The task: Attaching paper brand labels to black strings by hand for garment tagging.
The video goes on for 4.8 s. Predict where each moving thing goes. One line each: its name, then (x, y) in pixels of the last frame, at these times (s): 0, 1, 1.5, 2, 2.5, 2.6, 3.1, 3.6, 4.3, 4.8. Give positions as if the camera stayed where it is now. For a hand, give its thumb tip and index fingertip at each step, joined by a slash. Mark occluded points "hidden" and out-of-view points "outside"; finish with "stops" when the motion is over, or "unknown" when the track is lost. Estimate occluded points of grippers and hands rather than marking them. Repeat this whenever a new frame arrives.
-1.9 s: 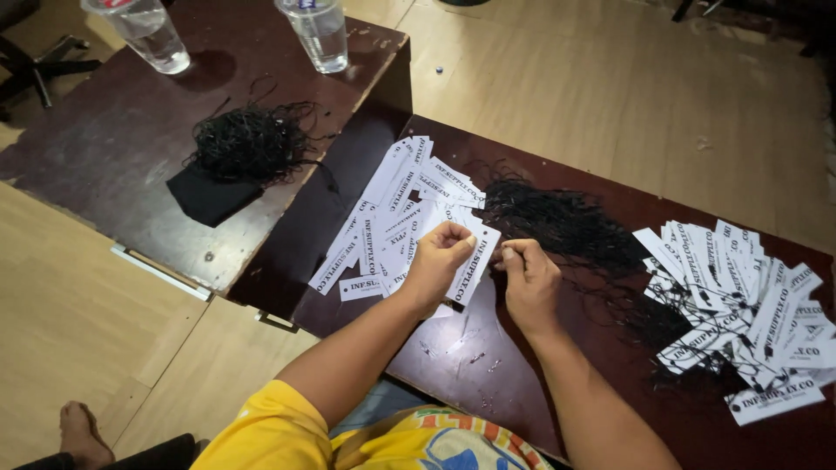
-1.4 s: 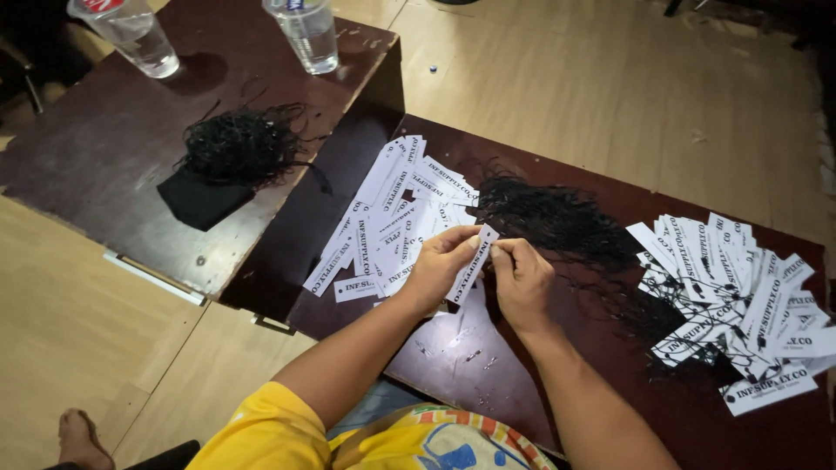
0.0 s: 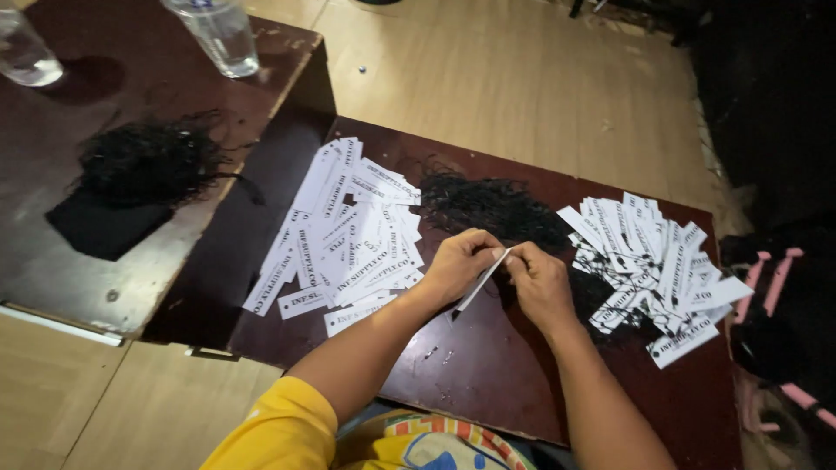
white paper brand label: (483, 278) (477, 286) (491, 280) (492, 279) (498, 281) (500, 281) (501, 283) (504, 283) stops
black tag string: (507, 252) (491, 252) stops
left hand: (502, 253)/(504, 249) (489, 248)/(481, 250) (481, 241)/(478, 248) (492, 253)/(488, 249) (486, 247)/(487, 255) (483, 240)/(483, 250) (465, 230)/(458, 240) (474, 235)/(470, 241) (471, 235)/(461, 237) (465, 230)/(461, 232)
right hand: (509, 257)/(505, 262) (499, 260)/(488, 257) (502, 261)/(498, 251) (504, 260)/(499, 249) (504, 256)/(501, 256) (507, 256)/(505, 256) (507, 257)/(506, 258) (509, 257)/(507, 257) (519, 258)/(517, 257) (516, 259)/(516, 260)

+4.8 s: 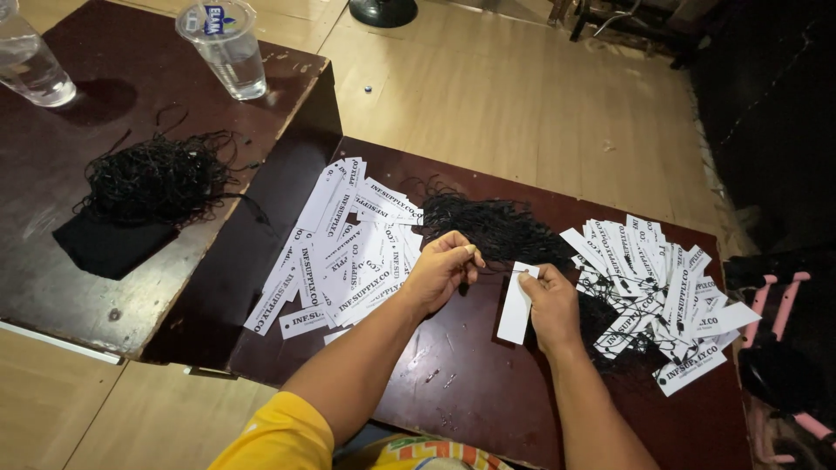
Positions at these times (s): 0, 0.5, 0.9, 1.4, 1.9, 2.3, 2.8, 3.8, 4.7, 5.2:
white paper brand label: (516, 303) (526, 303) (533, 303) (512, 288) (495, 279) (495, 276) (504, 306) (531, 250) (676, 272) (698, 304)
black tag string: (500, 266) (504, 266) (509, 265) (530, 277) (522, 267) (507, 267) (509, 309) (507, 287) (656, 303) hidden
left hand: (471, 249)/(467, 250) (473, 246)/(469, 249) (473, 257)/(470, 248) (504, 318)/(519, 269) (493, 274)/(504, 267) (493, 271)/(491, 268) (492, 265)/(503, 243) (505, 277)/(505, 289) (502, 272)/(507, 265) (475, 249)/(476, 243)
right hand: (522, 279)/(522, 279) (528, 278)/(528, 264) (540, 276)/(544, 261) (537, 280)/(530, 256) (536, 277)/(543, 254) (502, 288)/(502, 286) (509, 315)/(508, 311) (509, 283)/(510, 285) (665, 304)/(678, 290) (703, 315)/(724, 311)

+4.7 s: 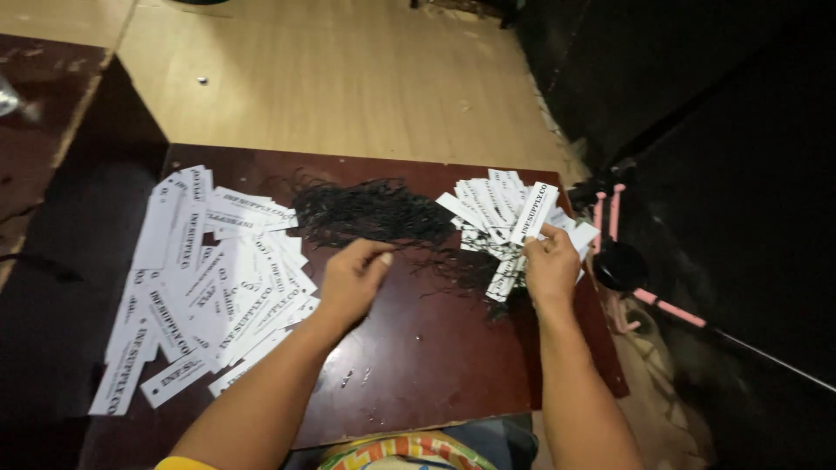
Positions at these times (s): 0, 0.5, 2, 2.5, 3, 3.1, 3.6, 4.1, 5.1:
white paper brand label: (534, 214) (556, 236) hidden hidden hidden hidden hidden hidden hidden
left hand: (388, 256)/(391, 248) (356, 240)/(355, 234) (381, 260)/(378, 257) (384, 266)/(379, 262) (387, 267)/(383, 260) (392, 267)/(393, 254) (402, 276)/(404, 267) (348, 236)/(346, 236) (388, 269)/(389, 257)
right hand: (532, 244)/(539, 229) (561, 244)/(574, 237) (445, 249)/(453, 247) (441, 246)/(443, 240) (435, 250)/(442, 244) (432, 251)/(438, 245) (425, 257)/(421, 251) (455, 242)/(454, 235) (410, 272)/(411, 259)

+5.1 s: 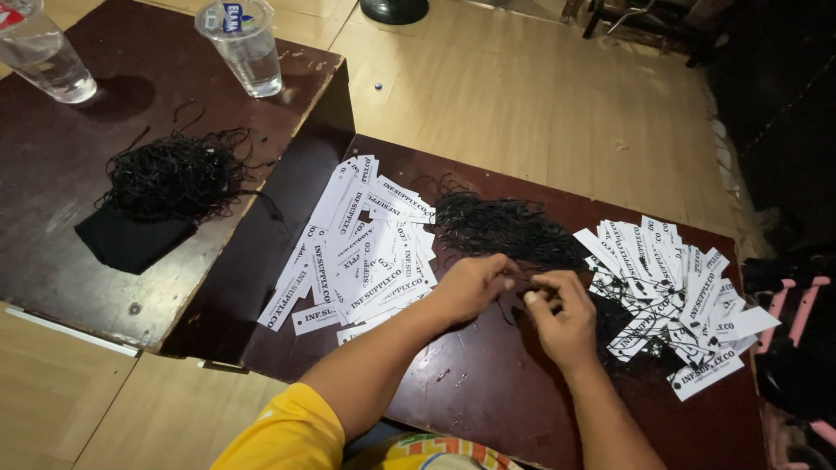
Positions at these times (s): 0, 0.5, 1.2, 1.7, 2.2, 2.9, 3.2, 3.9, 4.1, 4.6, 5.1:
black tag string: (522, 290) (511, 306) (517, 306) (507, 305) (496, 306) (441, 254) (441, 263) (443, 264) (449, 252) (473, 249) (462, 252)
white paper brand label: hidden hidden hidden hidden hidden (394, 240) (380, 228) (426, 241) (419, 242) (442, 258) (445, 273)
left hand: (511, 282)/(514, 271) (520, 288)/(522, 278) (521, 291)/(528, 276) (405, 228)/(401, 219) (387, 243)/(376, 237) (407, 247)/(391, 238) (363, 203)/(357, 198) (413, 219)/(413, 206) (406, 216)/(407, 208) (443, 227)/(451, 227) (457, 245)/(460, 237)
right hand: (531, 292)/(536, 280) (517, 299)/(516, 297) (518, 298)/(517, 303) (521, 290)/(516, 301) (512, 293)/(511, 297) (444, 243)/(442, 249) (444, 252)/(442, 252) (440, 255)/(438, 255) (450, 249)/(453, 252) (477, 242)/(478, 245) (465, 249)/(465, 249)

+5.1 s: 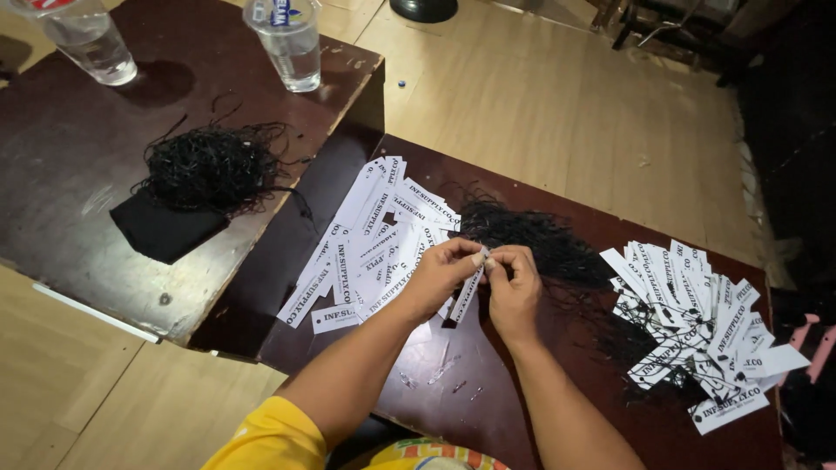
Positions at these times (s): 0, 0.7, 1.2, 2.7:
white paper brand label: (468, 285) (462, 294) (461, 286) (516, 228)
left hand: (483, 257)/(486, 249) (483, 264)/(484, 266) (477, 258)/(479, 266) (462, 242)/(455, 250)
right hand: (491, 262)/(491, 262) (490, 270)/(490, 271) (483, 272)/(483, 251) (517, 257)/(521, 259)

